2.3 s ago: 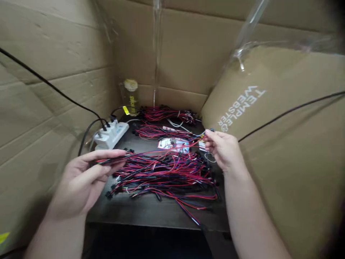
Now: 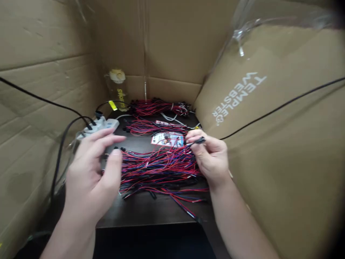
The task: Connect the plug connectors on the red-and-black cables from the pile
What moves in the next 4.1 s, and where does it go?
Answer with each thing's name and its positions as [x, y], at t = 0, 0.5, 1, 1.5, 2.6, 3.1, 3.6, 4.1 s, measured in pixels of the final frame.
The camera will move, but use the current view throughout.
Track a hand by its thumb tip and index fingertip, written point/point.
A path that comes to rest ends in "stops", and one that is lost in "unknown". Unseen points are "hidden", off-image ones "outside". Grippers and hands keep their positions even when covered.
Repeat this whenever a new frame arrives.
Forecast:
red-and-black cable with plug connectors: [170, 151] [188, 149] [207, 153] [146, 160] [136, 171] [135, 167] [137, 160] [141, 164]
left hand: [118, 149]/[121, 138] [202, 146]/[202, 150] [141, 153]/[140, 159] [139, 162]/[145, 162] [126, 174]/[131, 167] [127, 168]/[129, 182] [128, 159]/[132, 172] [129, 172]/[127, 158]
right hand: [198, 143]/[198, 139] [195, 150]/[202, 142] [259, 135]/[253, 135] [151, 167]/[146, 156] [151, 174]/[142, 175] [147, 175]/[141, 175] [143, 175]/[142, 173] [154, 165]/[150, 170]

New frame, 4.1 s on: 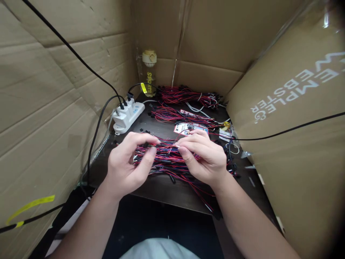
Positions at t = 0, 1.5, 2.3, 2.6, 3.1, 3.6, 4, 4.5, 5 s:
red-and-black cable with plug connectors: [167, 145] [200, 136] [195, 131] [196, 132] [193, 140] [195, 137] [191, 139] [189, 146] [191, 139]
left hand: [154, 150]/[155, 136] [207, 123]/[193, 138] [200, 128]/[196, 134] [201, 128]/[198, 136] [196, 143]/[194, 144] [200, 141]/[186, 142] [197, 142]/[185, 145] [190, 155]/[181, 152] [194, 142]/[184, 146]
right hand: [179, 148]/[176, 152] [199, 136]/[199, 141] [194, 136]/[196, 141] [189, 141]/[196, 141] [189, 151]/[193, 149] [191, 146]/[197, 145] [188, 147]/[191, 149] [187, 149]/[191, 150] [192, 142]/[194, 147]

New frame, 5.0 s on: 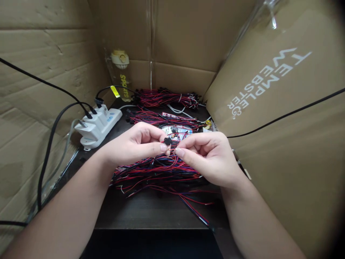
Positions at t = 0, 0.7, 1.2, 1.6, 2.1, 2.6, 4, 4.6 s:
red-and-black cable with plug connectors: [171, 148] [170, 142] [169, 142] [171, 144] [174, 156] [174, 147] [173, 155] [173, 153]
left hand: [175, 151]/[164, 158] [165, 142]/[172, 130] [167, 137]/[162, 142] [168, 137]/[164, 142] [168, 163]/[169, 169] [175, 141]/[182, 123] [179, 161]/[171, 176] [174, 160]/[165, 169]
right hand: [173, 152]/[176, 157] [171, 142]/[169, 146] [173, 145]/[169, 149] [172, 145]/[173, 151] [174, 165]/[175, 164] [175, 154]/[178, 155] [171, 161]/[174, 161] [176, 156]/[177, 161]

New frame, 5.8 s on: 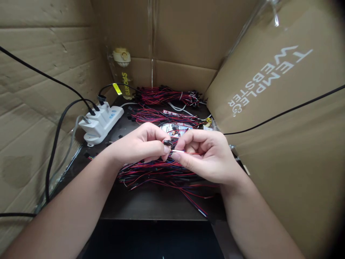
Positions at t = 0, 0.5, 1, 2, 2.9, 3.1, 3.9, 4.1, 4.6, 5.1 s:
red-and-black cable with plug connectors: [171, 147] [170, 143] [169, 146] [169, 141] [170, 139] [169, 139] [170, 130] [171, 121] [143, 117] [157, 138]
left hand: [170, 153]/[163, 161] [172, 151]/[165, 156] [165, 157]/[162, 158] [169, 149]/[161, 152] [168, 139]/[155, 145] [167, 139]/[156, 147] [168, 130]/[166, 136] [157, 113]/[161, 109] [103, 76]/[113, 76] [133, 104]/[144, 118]
right hand: [170, 160]/[177, 154] [173, 151]/[176, 150] [171, 153]/[173, 154] [174, 147]/[170, 146] [176, 142]/[172, 143] [174, 143]/[170, 139] [174, 143]/[168, 132] [172, 145]/[171, 119] [221, 127]/[224, 83] [109, 97]/[127, 101]

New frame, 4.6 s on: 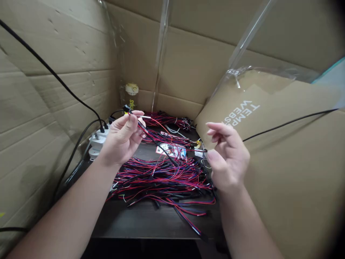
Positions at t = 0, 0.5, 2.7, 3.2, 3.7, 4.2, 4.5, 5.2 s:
red-and-black cable with plug connectors: [156, 140] [138, 166] hidden hidden [185, 72] [163, 119] [164, 130] [160, 135]
left hand: [138, 116]/[141, 114] [153, 132]/[156, 141] [174, 162]/[173, 164] [174, 161]/[173, 163] [166, 137]/[169, 133] [132, 123]/[133, 128] [136, 133]/[135, 134] [134, 134]/[136, 133]
right hand: [205, 151]/[206, 125] [140, 127]/[151, 131] unknown

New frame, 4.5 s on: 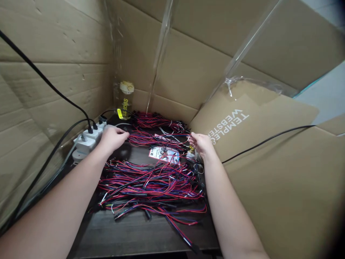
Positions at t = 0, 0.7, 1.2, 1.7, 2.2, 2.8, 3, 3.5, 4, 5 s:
red-and-black cable with plug connectors: [160, 135] [155, 139] [155, 140] [157, 145] [157, 145] [157, 145] [157, 145] [157, 145] [157, 145] hidden
red-and-black cable with plug connectors: hidden hidden hidden hidden [150, 175] [164, 168] [166, 165] [165, 159] [165, 158] [159, 135]
left hand: [129, 135]/[128, 136] [126, 136]/[129, 135] [127, 136]/[129, 131] [138, 139]/[142, 136] [130, 156]/[137, 156] [153, 169]/[160, 170] [161, 169]/[161, 170] [161, 158]/[162, 162] [163, 158]/[166, 160] unknown
right hand: [190, 132]/[190, 136] [183, 141]/[184, 144] [182, 145]/[187, 150] [187, 143]/[186, 143] [157, 178]/[158, 176] [172, 164]/[176, 166] [171, 159]/[175, 162] [172, 160]/[172, 157] [168, 158]/[168, 157] [178, 154]/[178, 151]

